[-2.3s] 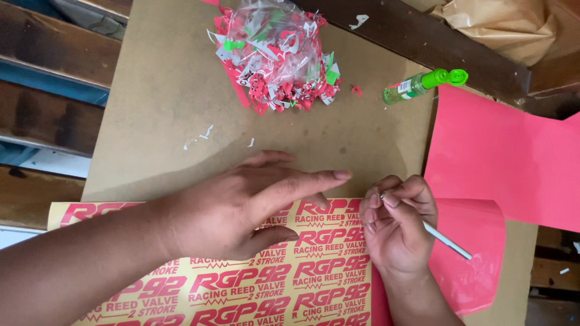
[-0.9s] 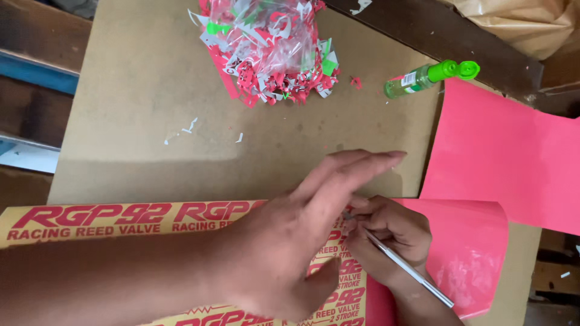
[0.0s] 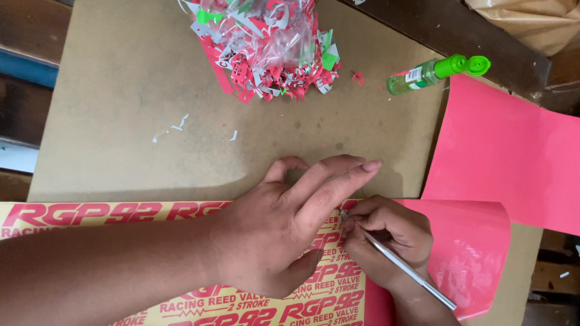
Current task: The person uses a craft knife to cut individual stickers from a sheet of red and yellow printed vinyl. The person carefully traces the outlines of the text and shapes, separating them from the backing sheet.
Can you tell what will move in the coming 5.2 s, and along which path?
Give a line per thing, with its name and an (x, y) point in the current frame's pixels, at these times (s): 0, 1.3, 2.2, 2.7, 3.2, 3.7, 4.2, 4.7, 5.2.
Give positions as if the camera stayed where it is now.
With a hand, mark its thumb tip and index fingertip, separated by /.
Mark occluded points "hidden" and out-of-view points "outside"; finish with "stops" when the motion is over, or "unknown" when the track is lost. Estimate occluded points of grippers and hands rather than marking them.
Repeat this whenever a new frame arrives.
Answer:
silver craft knife: (403, 265) (412, 268) (432, 253) (438, 246) (429, 242) (389, 288) (387, 268) stops
left hand: (308, 245)/(365, 168) (308, 243)/(372, 175) (317, 242)/(365, 176) (319, 213)/(362, 141) (318, 190)/(348, 148) (317, 193)/(348, 153) (301, 208)/(364, 164) (297, 208)/(366, 162) (298, 208)/(366, 159)
right hand: (348, 225)/(365, 238) (352, 230)/(375, 242) (379, 207)/(399, 225) (383, 205)/(401, 215) (381, 205)/(397, 215) (335, 244)/(348, 246) (337, 234)/(353, 247) stops

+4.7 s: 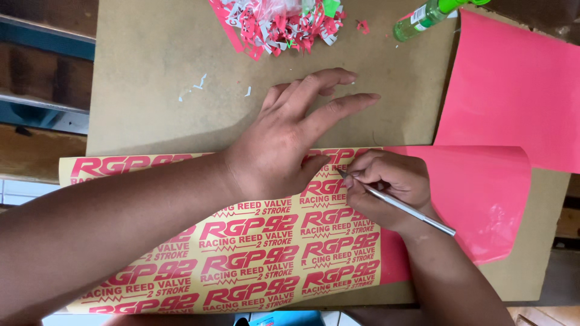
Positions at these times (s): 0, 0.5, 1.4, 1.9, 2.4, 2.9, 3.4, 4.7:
silver craft knife: (399, 205) (398, 206) (401, 206) (403, 210) (428, 212) (412, 210) (410, 208) (412, 205)
left hand: (310, 155)/(369, 101) (311, 156)/(369, 99) (311, 154)/(368, 102) (325, 168)/(367, 94) (328, 164)/(366, 89) (313, 167)/(369, 99) (311, 163)/(366, 93) (312, 165)/(365, 93)
right hand: (350, 180)/(366, 188) (349, 181)/(363, 189) (350, 181)/(367, 188) (356, 181)/(368, 181) (383, 176)/(399, 182) (361, 183)/(373, 188) stops

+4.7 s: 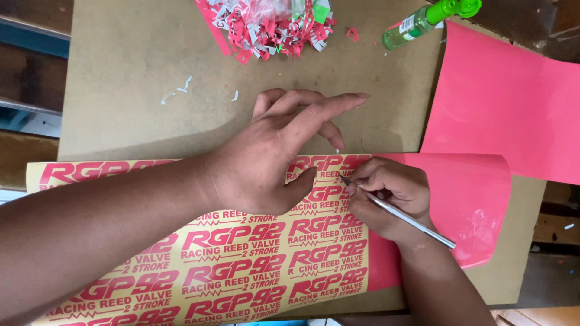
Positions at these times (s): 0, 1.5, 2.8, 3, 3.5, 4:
silver craft knife: (400, 214) (399, 211) (417, 202) stops
left hand: (300, 173)/(355, 103) (303, 176)/(357, 105) (322, 197)/(366, 119) (323, 201)/(367, 120) (332, 194)/(363, 115) (328, 193)/(362, 114)
right hand: (348, 187)/(364, 197) (345, 185)/(360, 193) (366, 176)/(382, 182) (364, 177)/(386, 188) stops

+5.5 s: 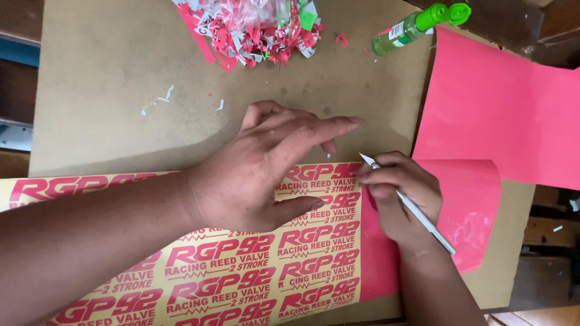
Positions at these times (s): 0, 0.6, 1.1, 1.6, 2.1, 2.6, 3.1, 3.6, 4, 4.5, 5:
silver craft knife: (409, 204) (377, 220) (383, 208) (398, 204) (411, 202) (408, 235) (377, 233) (386, 217) (406, 219) stops
left hand: (316, 205)/(350, 127) (315, 207)/(349, 126) (317, 204)/(350, 125) (317, 205)/(348, 125) (318, 203)/(347, 125) (315, 222)/(354, 121) (321, 211)/(347, 103) (327, 197)/(341, 95) (317, 187)/(342, 103) (315, 183)/(341, 108) (312, 182)/(340, 106)
right hand: (378, 185)/(364, 179) (360, 175)/(352, 183) (360, 166)/(361, 177) (366, 163)/(377, 170) (378, 158)/(392, 161) (374, 183)/(389, 206) (341, 186)/(360, 200) (347, 190)/(375, 186) (364, 183)/(378, 182) (351, 185)/(372, 193) (350, 180)/(369, 192)

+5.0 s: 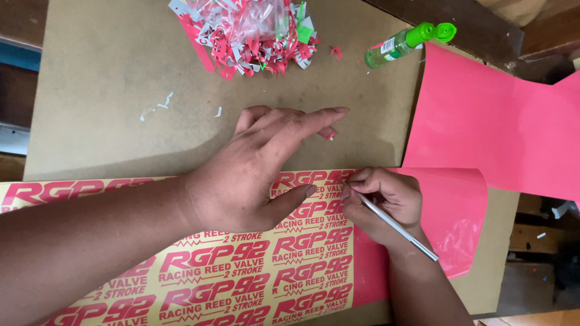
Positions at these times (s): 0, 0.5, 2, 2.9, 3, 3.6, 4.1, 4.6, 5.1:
silver craft knife: (393, 223) (393, 222) (379, 211) (390, 196) (393, 205) (373, 219) (364, 219) (361, 221) (375, 216)
left hand: (307, 188)/(335, 115) (306, 187)/(335, 115) (306, 190)/(335, 116) (304, 191)/(337, 117) (311, 205)/(346, 135) (305, 225)/(348, 136) (306, 227)/(348, 136) (308, 220)/(348, 131) (316, 214)/(346, 130)
right hand: (344, 187)/(362, 198) (345, 190)/(358, 196) (355, 183)/(352, 176) (362, 163)/(376, 169) (368, 164)/(384, 175) (348, 177)/(369, 197) (337, 177)/(360, 198) (326, 184)/(357, 200) (348, 174)/(366, 189)

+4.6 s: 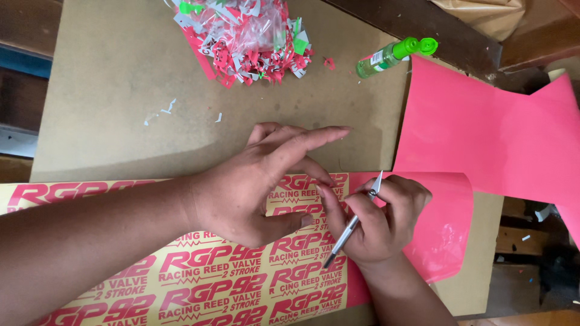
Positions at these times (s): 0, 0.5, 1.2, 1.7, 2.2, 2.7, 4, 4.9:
silver craft knife: (354, 221) (367, 216) (369, 216) (366, 214) (360, 218) (358, 219) (383, 236) (387, 235)
left hand: (304, 219)/(342, 135) (313, 213)/(340, 135) (310, 211)/(337, 122) (314, 197)/(338, 127) (314, 196)/(338, 125) (316, 192)/(335, 119) (312, 206)/(348, 107) (312, 189)/(339, 134)
right hand: (322, 186)/(351, 201) (342, 177)/(359, 191) (346, 179)/(363, 187) (343, 175)/(355, 183) (336, 183)/(348, 190) (331, 186)/(343, 193) (338, 210)/(347, 206) (340, 211)/(356, 215)

